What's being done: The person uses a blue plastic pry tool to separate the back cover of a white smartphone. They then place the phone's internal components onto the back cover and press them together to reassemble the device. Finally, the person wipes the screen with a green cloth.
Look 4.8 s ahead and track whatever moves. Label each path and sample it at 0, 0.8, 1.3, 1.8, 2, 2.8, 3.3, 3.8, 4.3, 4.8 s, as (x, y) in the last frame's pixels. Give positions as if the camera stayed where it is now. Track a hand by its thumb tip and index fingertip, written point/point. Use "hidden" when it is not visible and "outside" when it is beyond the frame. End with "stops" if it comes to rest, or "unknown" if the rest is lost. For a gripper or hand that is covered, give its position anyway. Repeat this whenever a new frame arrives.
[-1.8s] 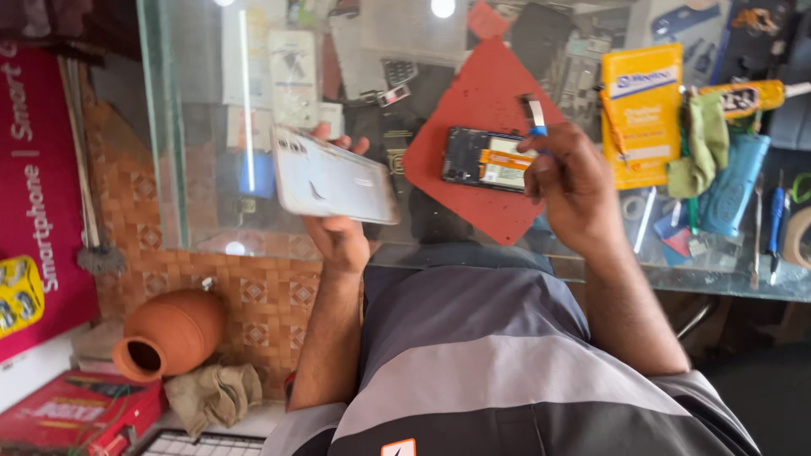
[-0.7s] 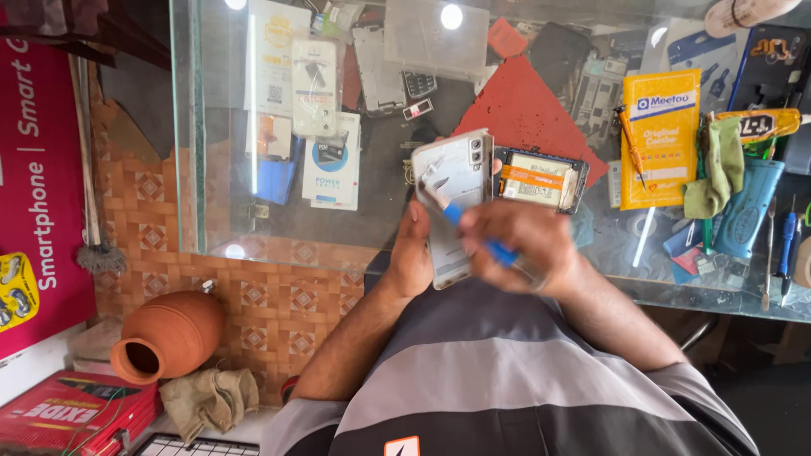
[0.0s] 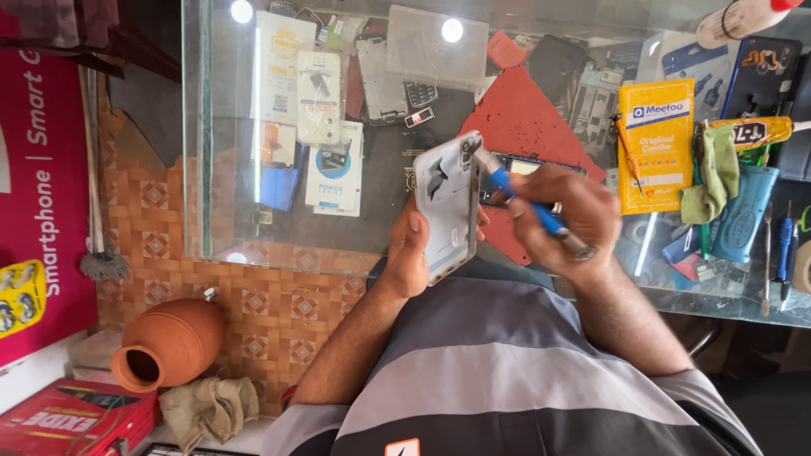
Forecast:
white phone back cover: (447, 206) (444, 210) (441, 193) (414, 176) (407, 175) (442, 172) (462, 198) (465, 191) (448, 175) (396, 170)
blue pry tool with metal ends: (530, 203) (516, 204) (510, 214) (496, 241) (520, 211) (499, 247) (535, 209) (503, 220) (503, 248) (511, 238)
left hand: (413, 215)/(465, 180) (411, 213)/(455, 180) (416, 213)/(440, 150) (390, 202)/(411, 131) (371, 194)/(416, 133) (399, 222)/(460, 160) (426, 217)/(463, 185) (429, 206)/(471, 184) (403, 185)/(467, 170) (355, 207)/(402, 125)
right hand: (518, 195)/(523, 186) (502, 202)/(508, 193) (493, 207)/(504, 206) (483, 241)/(481, 229) (490, 205)/(498, 195) (477, 240)/(469, 229) (503, 186)/(509, 178) (479, 218)/(480, 201) (476, 246)/(471, 238) (485, 228)/(478, 221)

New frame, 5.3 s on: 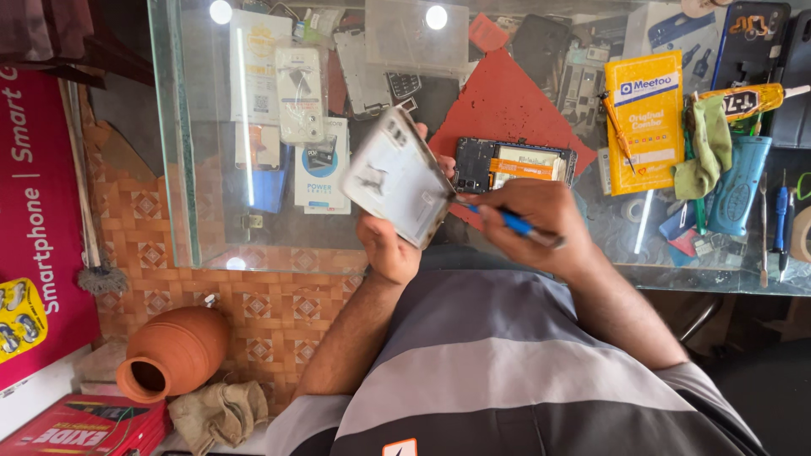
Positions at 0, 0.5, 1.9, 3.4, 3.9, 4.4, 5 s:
white phone back cover: (397, 177) (320, 177) (347, 175) (471, 174) (476, 174) (464, 173) (486, 181)
blue pry tool with metal ends: (509, 220) (529, 165) (531, 161) (601, 179) (520, 178) (599, 216) (560, 210)
opened black phone body with battery: (514, 167) (490, 171) (504, 157) (582, 149) stops
red work mat: (508, 119) (508, 119) (503, 112) (525, 118) stops
left hand: (368, 227)/(391, 130) (290, 200)/(302, 140) (311, 184)/(332, 129) (423, 183)/(425, 104) (444, 206)/(477, 111) (422, 195)/(471, 128) (466, 213)/(488, 124)
right hand: (483, 212)/(480, 207) (497, 208)/(509, 155) (499, 194)/(509, 148) (573, 174)/(579, 155) (531, 196)/(520, 204) (567, 216)/(596, 198) (522, 179)/(536, 162)

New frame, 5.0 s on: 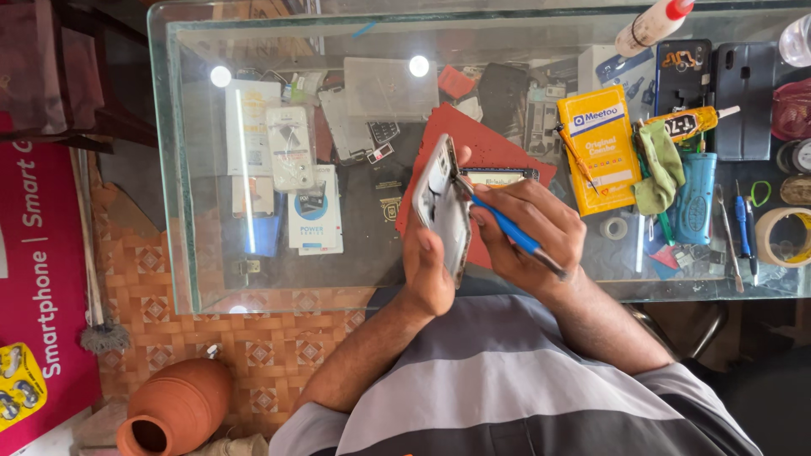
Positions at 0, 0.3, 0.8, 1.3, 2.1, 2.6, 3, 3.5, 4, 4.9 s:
white phone back cover: (442, 210) (460, 222) (457, 227) (463, 229) (398, 186) (396, 204) (386, 237) (401, 266) stops
blue pry tool with metal ends: (511, 228) (515, 218) (530, 212) (552, 207) (498, 245) (500, 261) (495, 215) (450, 241) (441, 237) (459, 262)
left hand: (425, 242)/(440, 159) (435, 239)/(466, 169) (422, 233)/(453, 163) (430, 241)/(464, 168) (352, 224)/(375, 134) (355, 265)/(369, 153) (413, 274)/(335, 200) (444, 285)/(373, 230) (446, 289)/(377, 234) (442, 289)/(383, 241)
right hand: (475, 204)/(483, 188) (481, 193)/(488, 173) (487, 201)/(496, 183) (509, 179)/(516, 167) (466, 244)/(466, 233) (467, 263)/(466, 258) (484, 217)/(474, 207) (436, 249)/(429, 231) (426, 246)/(420, 229) (447, 270)/(444, 261)

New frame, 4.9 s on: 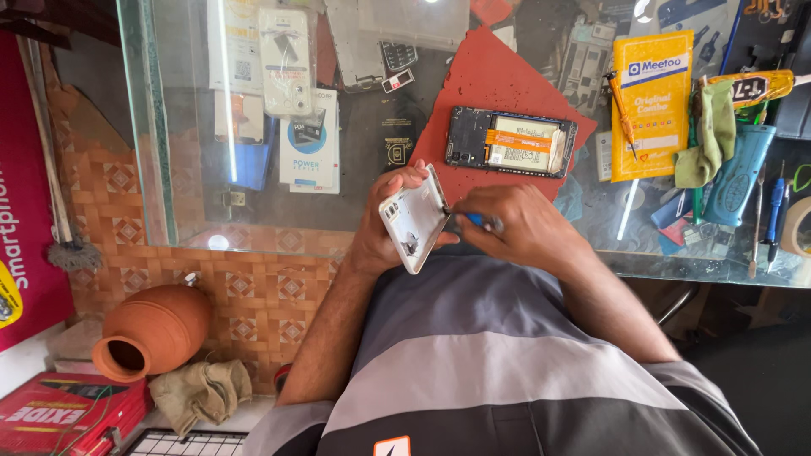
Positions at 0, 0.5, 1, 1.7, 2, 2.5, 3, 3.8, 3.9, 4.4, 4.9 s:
white phone back cover: (414, 218) (393, 198) (397, 172) (414, 185) stops
blue pry tool with metal ends: (475, 219) (468, 192) (480, 211) (454, 153) (463, 171) (479, 192) (465, 183) (449, 138) (452, 145) (453, 138) (465, 123)
left hand: (451, 245)/(399, 183) (432, 225)/(364, 148) (394, 155)/(363, 96) (410, 167)/(394, 130) (406, 165)/(393, 131) (408, 168)/(395, 134) (407, 167)/(395, 135) (409, 168)/(399, 137) (410, 167)/(400, 134) (407, 158)/(400, 131) (412, 160)/(407, 137)
right hand: (462, 225)/(460, 216) (446, 194)/(443, 173) (458, 213)/(453, 204) (433, 151)/(449, 160) (443, 171)/(441, 167) (455, 188)/(450, 182) (446, 183)/(435, 168) (430, 141)/(425, 132) (434, 149)/(430, 144) (431, 135)/(421, 128) (441, 123)/(433, 126)

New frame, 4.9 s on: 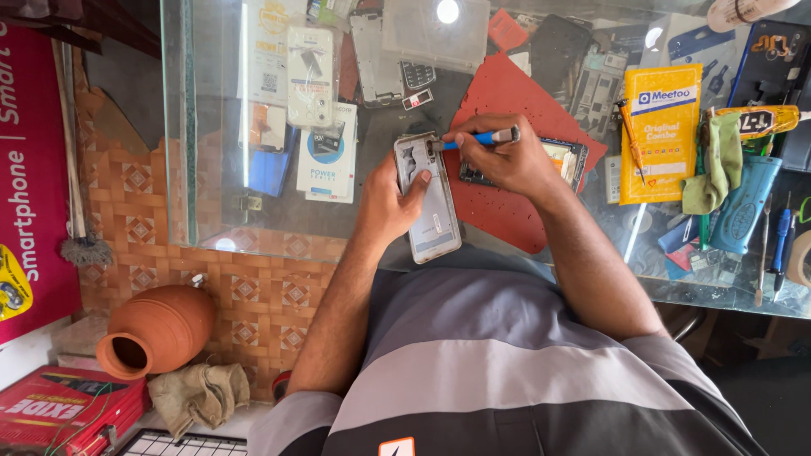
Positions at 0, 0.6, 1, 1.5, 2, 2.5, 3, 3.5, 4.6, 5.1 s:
white phone back cover: (427, 198) (428, 198) (428, 197) (428, 197) (429, 197) (419, 201) (411, 180) (384, 161) (428, 188) (431, 196)
blue pry tool with metal ends: (479, 139) (473, 148) (471, 148) (462, 161) (454, 173) (443, 209) (510, 224) (551, 208) (494, 205) (483, 182)
left hand: (426, 172)/(423, 151) (427, 173)/(423, 152) (425, 172)/(423, 151) (427, 173)/(418, 146) (430, 173)/(414, 142) (388, 150)/(413, 146) (356, 147)/(374, 134) (383, 168)/(373, 154) (437, 191)/(413, 178) (439, 198)/(418, 178)
right hand: (456, 139)/(448, 141) (454, 147)/(446, 144) (448, 150)/(444, 146) (441, 159)/(432, 142) (428, 178)/(418, 155) (420, 212)/(411, 190) (486, 223)/(476, 213) (527, 201)/(519, 190) (471, 203)/(467, 185) (461, 181)/(459, 164)

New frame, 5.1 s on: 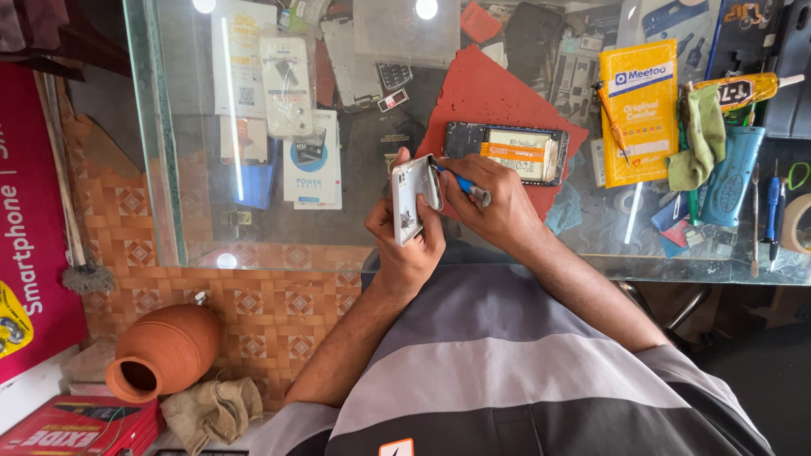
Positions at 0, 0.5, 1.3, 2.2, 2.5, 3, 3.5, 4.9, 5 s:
white phone back cover: (416, 198) (372, 187) (399, 203) (396, 211) (423, 209) (463, 249) (458, 260) (522, 326) (523, 324)
blue pry tool with metal ends: (461, 184) (528, 201) (534, 230) (538, 234) stops
small metal blade: hidden hidden hidden (747, 244) (768, 280) (746, 251) (754, 256) (569, 247) (563, 243)
left hand: (424, 199)/(401, 182) (375, 191)/(333, 153) (386, 202)/(391, 149) (491, 266)/(441, 151) (494, 299)/(496, 173) (515, 322)/(506, 193) (515, 325)/(500, 198) (545, 359)/(582, 248) (546, 355)/(581, 242)
right hand: (444, 181)/(441, 163) (515, 195)/(503, 193) (520, 237)/(512, 216) (743, 231)/(744, 227) (758, 270)/(760, 265) (740, 256)/(743, 253) (749, 253)/(752, 245) (571, 249)/(590, 245) (564, 243)/(584, 239)

